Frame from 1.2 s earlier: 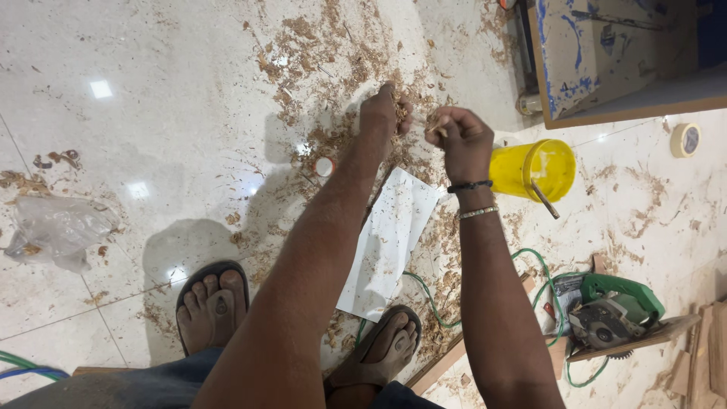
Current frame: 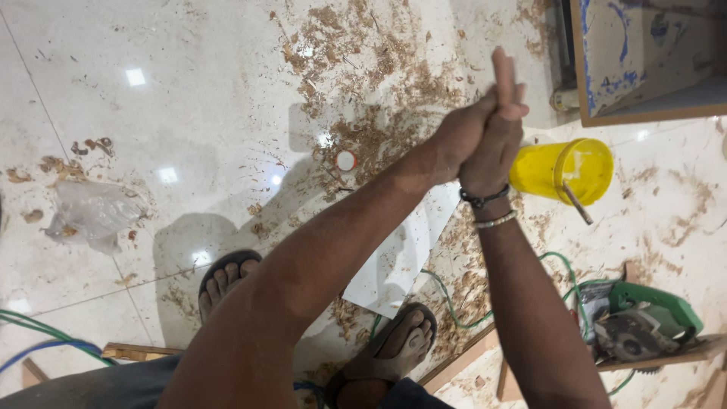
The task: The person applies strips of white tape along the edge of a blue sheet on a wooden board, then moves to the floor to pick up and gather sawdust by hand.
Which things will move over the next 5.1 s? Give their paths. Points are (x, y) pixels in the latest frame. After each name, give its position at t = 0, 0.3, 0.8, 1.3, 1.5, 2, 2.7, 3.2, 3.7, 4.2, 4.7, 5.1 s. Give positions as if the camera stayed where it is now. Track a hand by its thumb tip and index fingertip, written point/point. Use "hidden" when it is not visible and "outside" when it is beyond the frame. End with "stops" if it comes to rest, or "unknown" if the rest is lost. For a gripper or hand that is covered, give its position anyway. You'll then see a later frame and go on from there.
left hand: (510, 88)/(516, 81) (504, 145)/(539, 116) (451, 195)/(520, 111) (523, 147)/(531, 128) (518, 136)/(532, 141) (509, 101)/(567, 93) (502, 85)/(533, 99) (464, 114)/(491, 129) (448, 121)/(473, 133) (446, 109)/(486, 130) (457, 149)/(468, 168) (455, 152)/(462, 163)
right hand: (515, 108)/(499, 53) (480, 194)/(499, 110) (459, 227)/(515, 129) (447, 218)/(511, 137) (479, 218)/(536, 112) (520, 159)/(552, 69) (528, 137)/(521, 80) (483, 154)/(475, 113) (477, 158)/(479, 118) (489, 152)/(486, 113) (526, 134)/(492, 113) (488, 132)/(472, 127)

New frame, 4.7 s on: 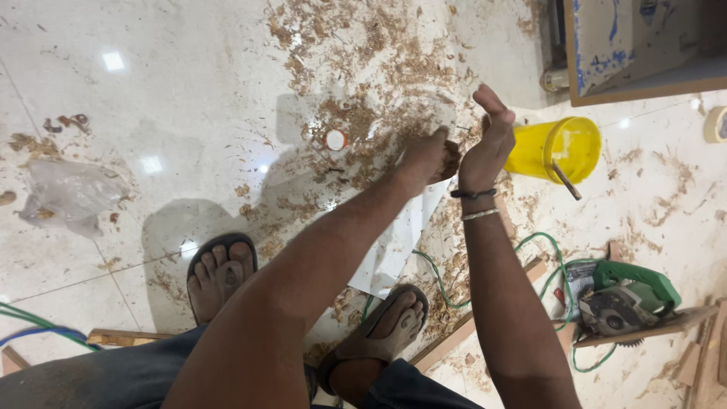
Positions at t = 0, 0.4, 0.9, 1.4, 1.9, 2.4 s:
clump of sawdust and wood shavings: (450, 157) (443, 149) (414, 146) (421, 137) stops
left hand: (447, 130)/(457, 149) (445, 133)/(451, 144) (407, 93)/(425, 123) (417, 102)/(423, 118) (424, 103)/(436, 119) (425, 104)/(433, 121)
right hand: (515, 111)/(482, 91) (478, 112)/(462, 107) (412, 154)/(414, 127) (420, 149)/(417, 123) (443, 138)/(434, 121) (431, 139)/(426, 125)

